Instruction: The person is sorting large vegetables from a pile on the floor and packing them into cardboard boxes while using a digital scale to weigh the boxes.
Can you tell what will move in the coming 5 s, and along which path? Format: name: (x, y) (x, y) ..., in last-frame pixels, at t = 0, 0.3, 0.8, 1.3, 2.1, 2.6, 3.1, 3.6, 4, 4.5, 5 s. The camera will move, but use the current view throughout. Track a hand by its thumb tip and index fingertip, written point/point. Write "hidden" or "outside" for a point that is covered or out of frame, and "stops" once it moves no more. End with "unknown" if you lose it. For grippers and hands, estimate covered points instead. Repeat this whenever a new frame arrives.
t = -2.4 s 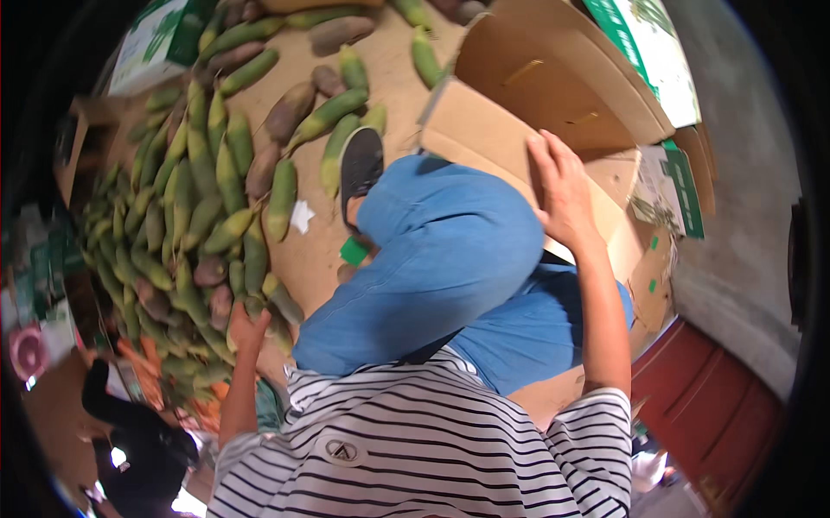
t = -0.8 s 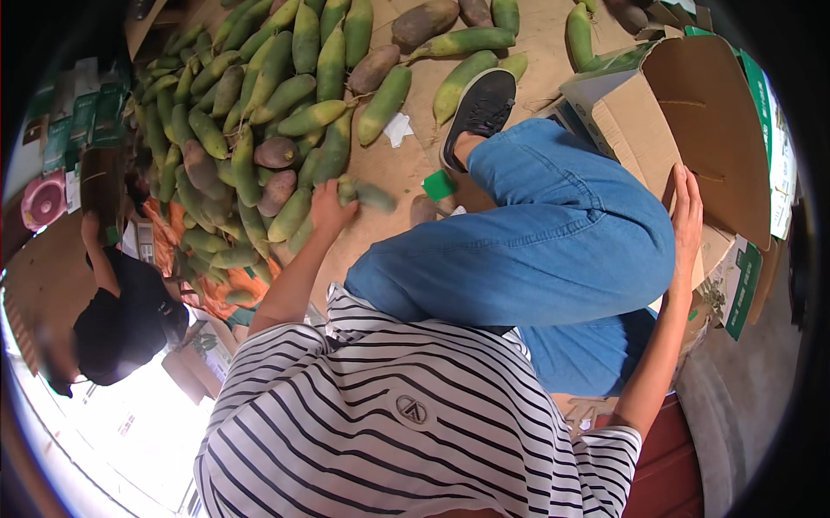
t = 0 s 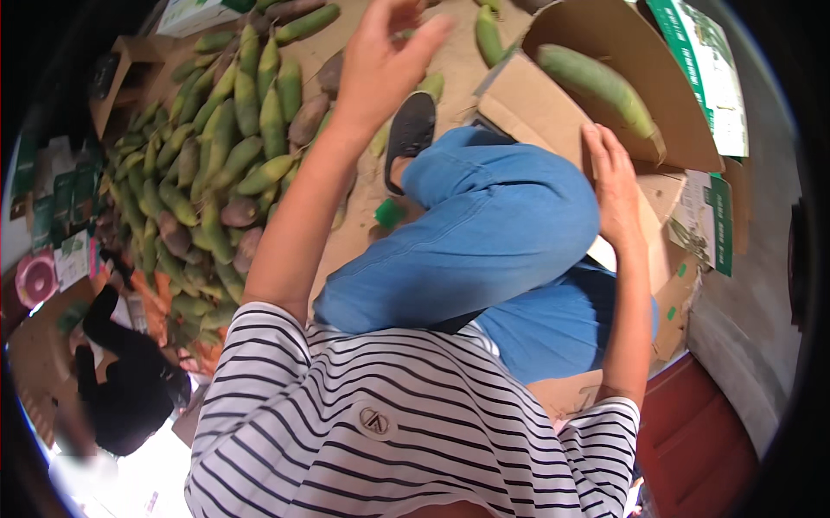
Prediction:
green and white cardboard box: (597, 110) (591, 109) (594, 104) (609, 120) (616, 126) (594, 131) (594, 119) (628, 123) (582, 105) (589, 101) (604, 119)
long green radish: (599, 88) (582, 86) hidden hidden hidden hidden hidden hidden hidden hidden hidden
dark green radish: (291, 198) (293, 196) (305, 203) (321, 180) (327, 142) (333, 176) (341, 179) (608, 29) hidden hidden hidden
purple radish: (240, 211) (240, 211) (240, 211) (240, 211) (240, 211) (240, 211) (240, 211) (240, 211) (240, 211) (241, 200) (353, 82)
left hand: (439, 37)/(418, 14) (310, 230)/(297, 214) (324, 228)/(298, 221) (304, 190)/(311, 192) (344, 162)/(339, 154) (326, 193)/(309, 178) (353, 192)/(334, 186) (611, 42)/outside (316, 207)/(300, 192) (251, 212)/(245, 189) (382, 105)/(321, 70)
right hand: (568, 180)/(592, 127) (578, 171)/(593, 118) (584, 172)/(598, 122) (567, 183)/(588, 124) (556, 178)/(573, 117) (563, 177)/(579, 116) (576, 183)/(589, 117) (566, 175)/(586, 120) (583, 171)/(594, 121) (590, 171)/(603, 122) (577, 183)/(589, 120)

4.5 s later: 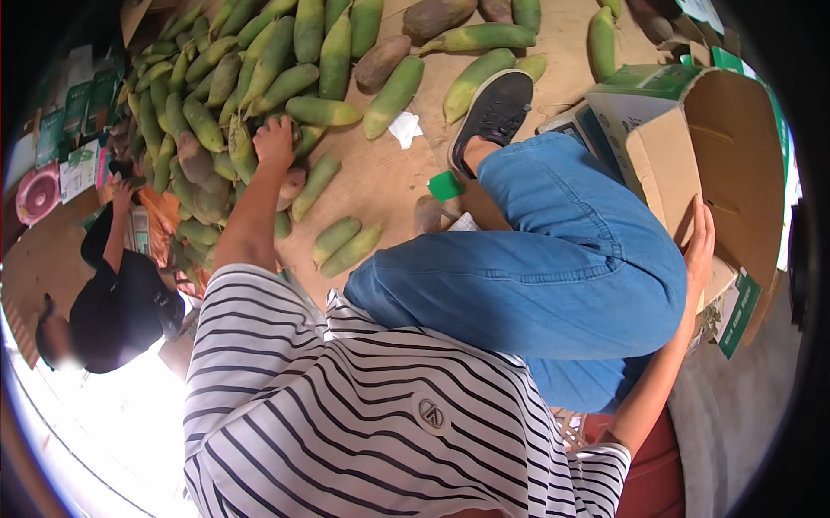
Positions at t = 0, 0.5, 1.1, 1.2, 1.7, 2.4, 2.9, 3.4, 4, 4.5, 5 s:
green and white cardboard box: (694, 168) (702, 195) (697, 174) (694, 173) (703, 176) (714, 197) (708, 235) (712, 213) (711, 208) (615, 391) (469, 413)
purple radish: (275, 132) (470, 44) (689, 149) (689, 149) (689, 149) (689, 149) (689, 149) (689, 149) (689, 149) hidden hidden
green radish: hidden hidden (245, 171) (236, 171) (316, 169) (744, 240) (736, 262) (734, 257) (733, 268) hidden hidden
left hand: (284, 146)/(282, 121) (516, 96)/(446, 18) (335, 144)/(302, 127) (288, 163)/(257, 159) (310, 149)/(317, 155) (709, 198)/(730, 150) (718, 316)/(761, 291) (646, 209)/(700, 214) (713, 232)/(714, 234) (615, 395)/(617, 394) (612, 421)/(622, 424)
right hand: (667, 232)/(699, 196) (652, 240)/(692, 192) (659, 232)/(697, 193) (662, 230)/(696, 192) (650, 239)/(692, 188) (643, 232)/(682, 195) (692, 231)/(724, 211) (742, 269)/(755, 264) (757, 208)/(757, 206) (588, 424)/(575, 430) (460, 439)/(451, 439)

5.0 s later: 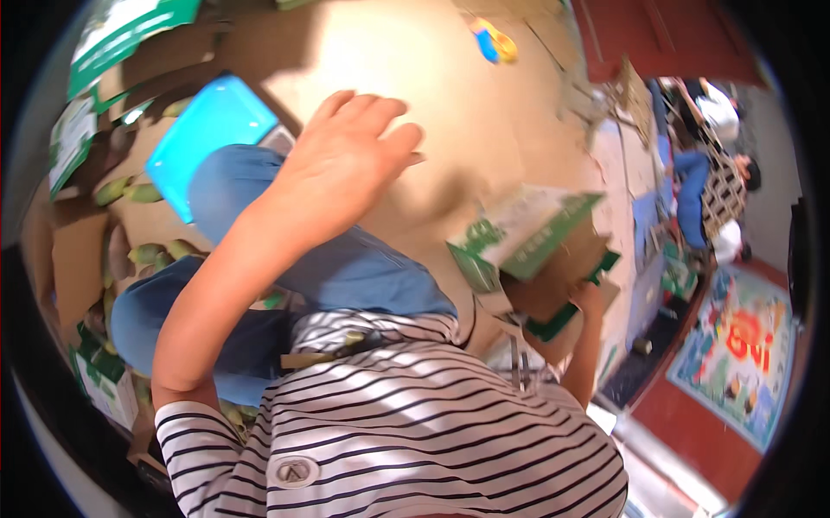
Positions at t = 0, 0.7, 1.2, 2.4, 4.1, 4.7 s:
green and white cardboard box: (136, 39) (129, 28) (131, 10) (96, 174) (104, 198) (116, 202)
left hand: (398, 163)/(406, 137) (217, 190)/(200, 182) (203, 175)/(199, 162) (214, 195)/(203, 174) (185, 362)/(169, 380) (192, 330)/(188, 329)
right hand: (569, 273)/(571, 281) (183, 14)/(194, 37) unknown

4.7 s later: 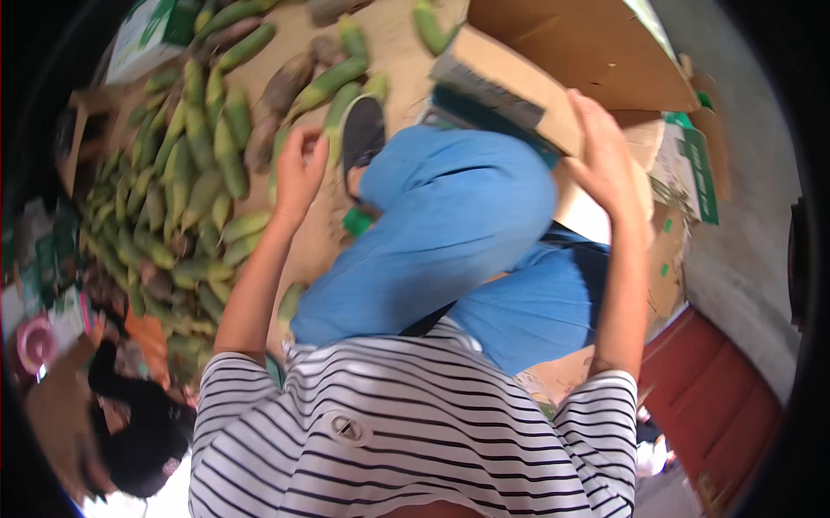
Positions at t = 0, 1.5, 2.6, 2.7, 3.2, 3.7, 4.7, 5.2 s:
green and white cardboard box: (564, 78) (588, 68) (564, 68) (562, 64) (570, 71) (564, 59) (562, 61) (584, 86)
long green radish: (290, 303) hidden hidden (310, 279) (308, 21) (549, 64) hidden hidden
yellow-green radish: (246, 227) (246, 227) (246, 227) (246, 227) (246, 227) (246, 227) (239, 230) (272, 146)
left hand: (329, 144)/(325, 136) (595, 20)/outside (325, 293)/(306, 283) (320, 285)/(301, 275) (301, 53)/(270, 27) (353, 128)/(341, 116) (282, 220)/(280, 215) (228, 140)/(235, 132)
right hand: (573, 154)/(578, 95) (570, 148)/(585, 90) (568, 150)/(583, 91) (567, 148)/(582, 89) (562, 151)/(582, 92) (561, 149)/(575, 89) (571, 154)/(582, 91) (552, 136)/(576, 90)

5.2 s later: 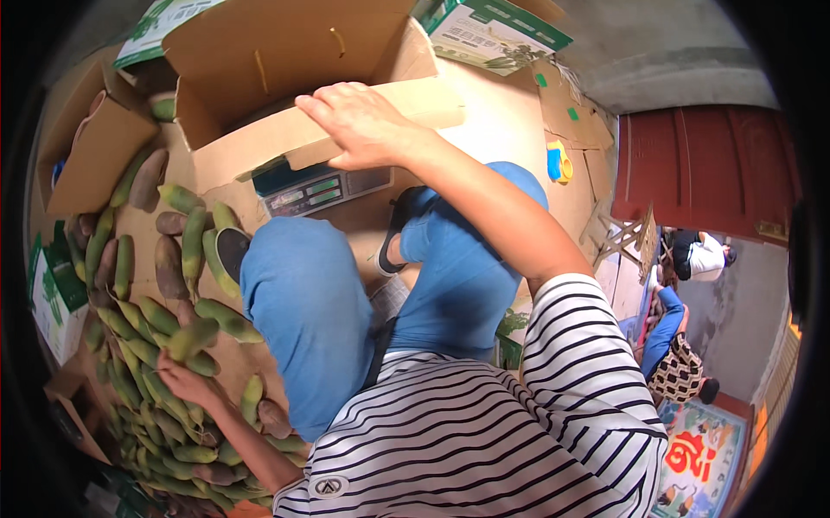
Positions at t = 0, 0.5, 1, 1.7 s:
yellow-green radish: (192, 339) (269, 86) (270, 115) hidden
yellow-green radish: (252, 398) (253, 392) (255, 387) (237, 379)
left hand: (166, 359)/(166, 348) (136, 187)/(123, 172) (265, 389)/(247, 382) (244, 375)/(228, 370)

